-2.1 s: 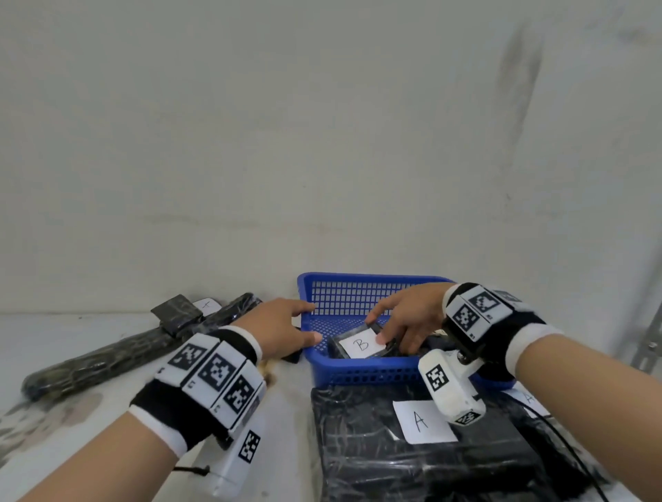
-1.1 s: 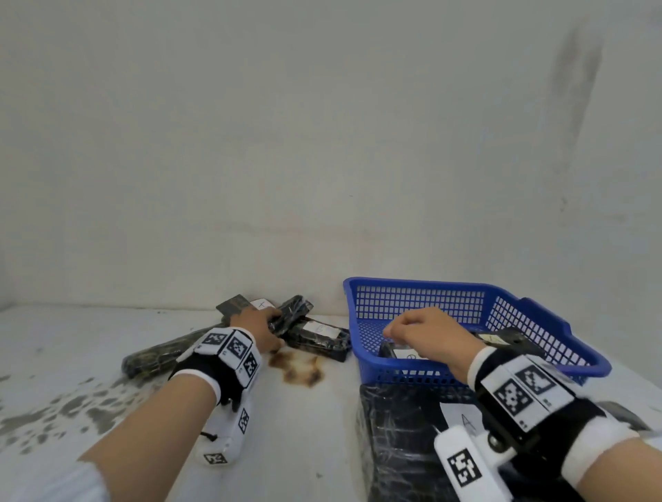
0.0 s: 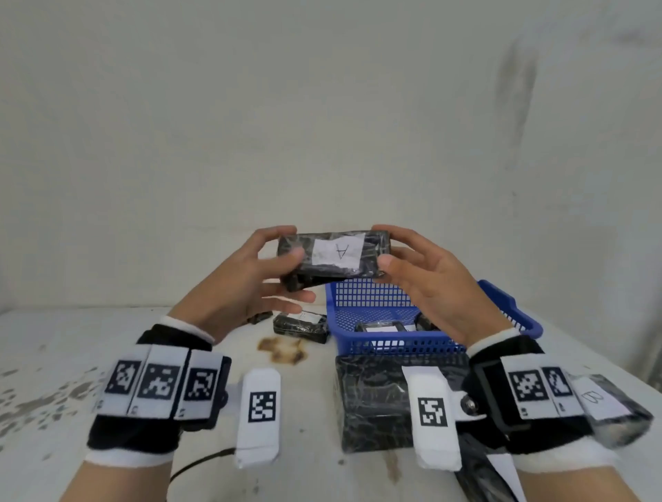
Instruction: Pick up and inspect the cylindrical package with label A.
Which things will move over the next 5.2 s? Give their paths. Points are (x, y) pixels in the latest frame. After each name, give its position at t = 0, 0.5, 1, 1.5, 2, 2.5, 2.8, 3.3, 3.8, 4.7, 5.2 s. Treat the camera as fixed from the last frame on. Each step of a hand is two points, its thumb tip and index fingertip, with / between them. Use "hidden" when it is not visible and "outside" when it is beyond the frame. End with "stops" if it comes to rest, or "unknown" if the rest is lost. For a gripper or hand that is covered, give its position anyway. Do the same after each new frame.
oblong black wrapped package labeled A: (334, 256) (350, 252) (347, 287) (335, 310) (330, 317) (339, 325) (329, 325) (333, 340) (330, 307) (338, 322) (338, 328)
left hand: (304, 242)/(307, 237) (318, 260)/(319, 223) (313, 282)/(296, 258) (293, 305)/(282, 283) (301, 312)/(291, 291) (328, 319)/(297, 300) (296, 301)/(290, 303) (316, 306)/(296, 312) (296, 304)/(283, 280) (318, 309)/(292, 271) (329, 319)/(297, 285)
right hand: (379, 262)/(370, 232) (388, 262)/(381, 228) (399, 284)/(392, 239) (377, 312)/(384, 267) (365, 320)/(371, 274) (359, 324)/(377, 279) (362, 316)/(372, 286) (358, 315)/(371, 306) (368, 312)/(399, 240) (359, 323)/(382, 276) (361, 320)/(375, 280)

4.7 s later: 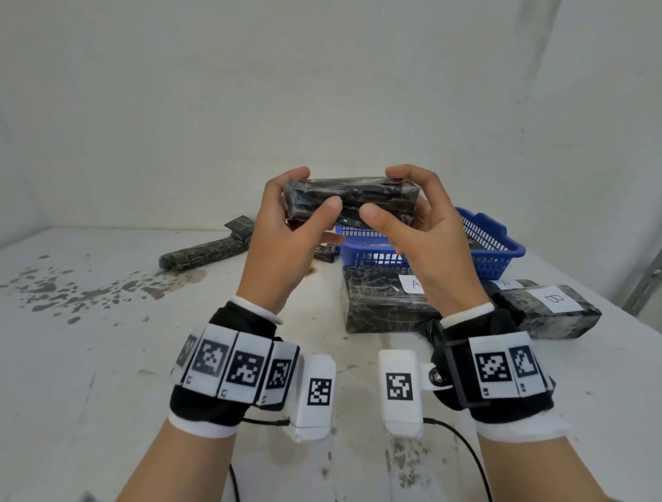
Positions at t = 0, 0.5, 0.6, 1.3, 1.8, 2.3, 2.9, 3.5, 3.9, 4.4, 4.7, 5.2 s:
oblong black wrapped package labeled A: (351, 202) (351, 208) (352, 207) (357, 202) (346, 203) (347, 211) (342, 203) (343, 209) (342, 213) (346, 202) (346, 209) (330, 218)
left hand: (334, 198)/(313, 170) (342, 207)/(316, 184) (332, 198)/(315, 185) (325, 200)/(316, 174) (306, 182)/(317, 190) (335, 195)/(320, 201) (329, 211)/(313, 182) (312, 214)/(315, 185) (323, 213)/(308, 183) (328, 201)/(303, 169) (318, 197)/(312, 192) (320, 190)/(312, 171)
right hand: (367, 210)/(387, 174) (368, 208)/(382, 178) (376, 205)/(386, 173) (387, 198)/(396, 162) (392, 195)/(380, 182) (365, 209)/(379, 197) (370, 201)/(390, 161) (370, 213)/(378, 173) (363, 219)/(375, 184) (367, 212)/(380, 176) (365, 211)/(375, 191) (346, 227)/(361, 228)

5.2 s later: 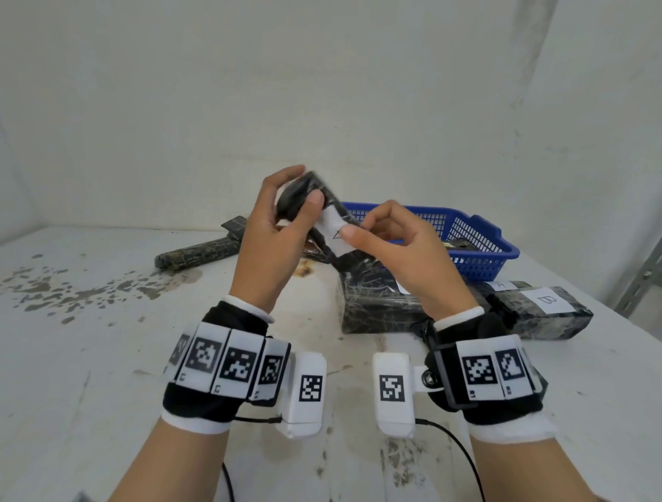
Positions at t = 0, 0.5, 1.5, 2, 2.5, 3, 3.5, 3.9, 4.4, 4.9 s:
oblong black wrapped package labeled A: (326, 219) (348, 211) (335, 211) (340, 216) (340, 225) (355, 231) (347, 218) (343, 226) (348, 207) (347, 225)
left hand: (317, 191)/(308, 172) (343, 211)/(335, 172) (329, 208)/(322, 193) (330, 201)/(332, 195) (333, 197)/(332, 203) (336, 206)/(340, 219) (333, 203)/(334, 219) (333, 205)/(328, 196) (336, 218)/(340, 207) (338, 215)/(338, 208)
right hand: (342, 228)/(357, 229) (367, 195)/(353, 178) (338, 243)/(353, 188) (339, 235)/(358, 185) (343, 219)/(350, 196) (351, 213)/(361, 183) (349, 218)/(354, 191) (353, 207)/(346, 192) (348, 225)/(377, 179) (353, 215)/(357, 187)

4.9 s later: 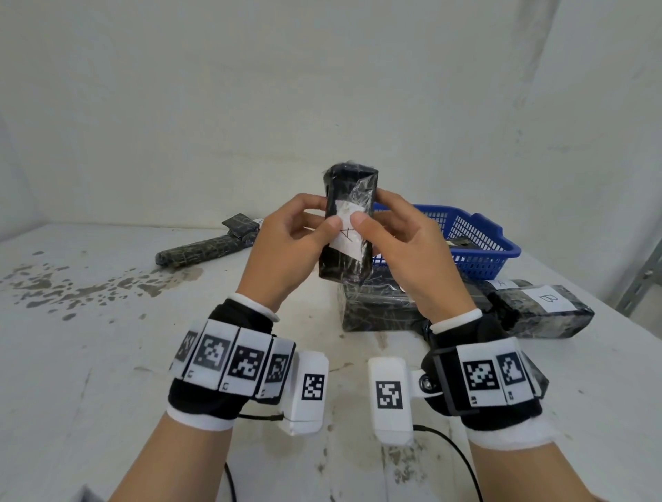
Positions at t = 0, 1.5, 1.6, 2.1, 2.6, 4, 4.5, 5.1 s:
oblong black wrapped package labeled A: (349, 223) (355, 206) (355, 201) (354, 205) (350, 215) (344, 235) (338, 203) (340, 203)
left hand: (340, 212)/(340, 205) (337, 213)/(317, 188) (333, 205)/(314, 182) (337, 208)/(318, 187) (324, 189)/(320, 193) (313, 206)/(315, 208) (306, 176)/(309, 187) (331, 199)/(303, 165)
right hand: (355, 212)/(359, 185) (399, 196)/(392, 170) (393, 201)/(396, 170) (369, 216)/(385, 175) (375, 207)/(372, 196) (364, 207)/(354, 208) (373, 212)/(375, 174) (371, 205)/(383, 172)

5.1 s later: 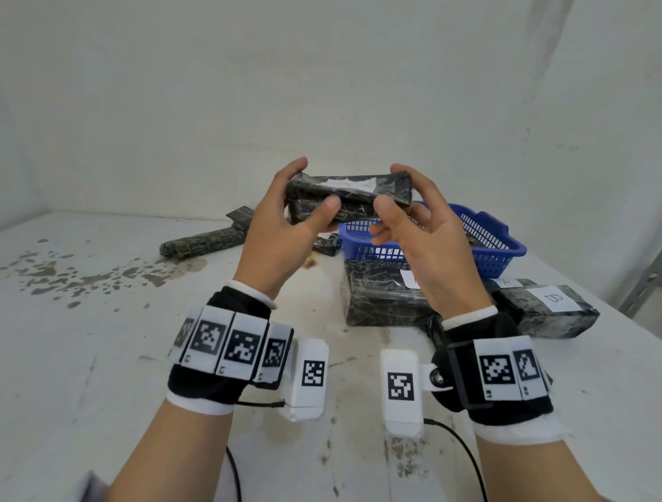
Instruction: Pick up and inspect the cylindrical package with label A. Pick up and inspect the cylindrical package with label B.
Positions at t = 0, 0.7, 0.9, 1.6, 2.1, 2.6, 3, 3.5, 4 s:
oblong black wrapped package labeled A: (350, 197) (435, 175) (440, 185) (436, 232) (436, 238) (436, 229) hidden hidden hidden
rounded black wrapped package labeled B: (325, 244) (325, 244) (325, 244) (325, 244) (325, 244) (325, 244) (317, 235) (303, 178) (360, 197)
left hand: (341, 192)/(312, 157) (346, 179)/(346, 172) (341, 190)/(337, 185) (353, 209)/(344, 196) (351, 207)/(343, 196) (301, 209)/(299, 220) (310, 250)/(305, 222) (301, 205)/(287, 178) (346, 209)/(326, 164)
right hand: (381, 200)/(393, 166) (465, 164)/(462, 155) (464, 176)/(460, 170) (462, 228)/(458, 224) (456, 233)/(445, 229) (445, 194)/(444, 198) (403, 208)/(399, 209) (378, 186)/(379, 171) (402, 191)/(391, 168)

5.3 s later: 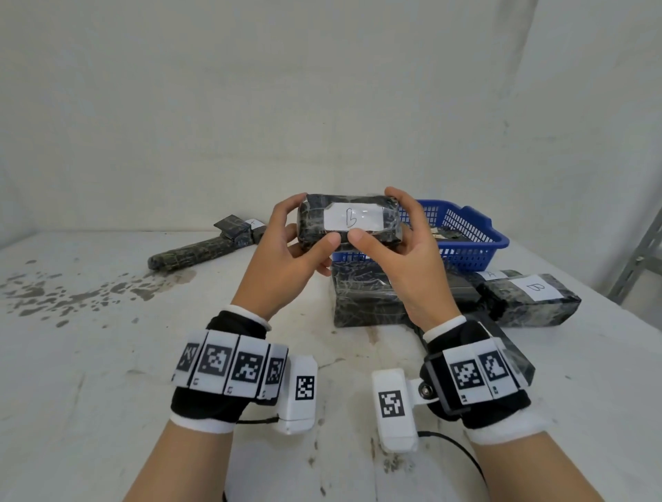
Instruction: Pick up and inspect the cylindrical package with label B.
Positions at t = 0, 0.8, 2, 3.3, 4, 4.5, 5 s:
rounded black wrapped package labeled B: (350, 220) (342, 224) (345, 236) (340, 228) (347, 220) stops
left hand: (333, 234)/(309, 196) (298, 207)/(310, 192) (336, 221)/(316, 209) (321, 208)/(318, 216) (345, 234)/(311, 203) (323, 222)/(303, 184) (315, 211)/(305, 182)
right hand: (354, 233)/(383, 189) (383, 214)/(381, 196) (354, 227)/(381, 207) (371, 214)/(367, 215) (364, 222)/(387, 186) (358, 226)/(383, 184) (365, 219)/(383, 188)

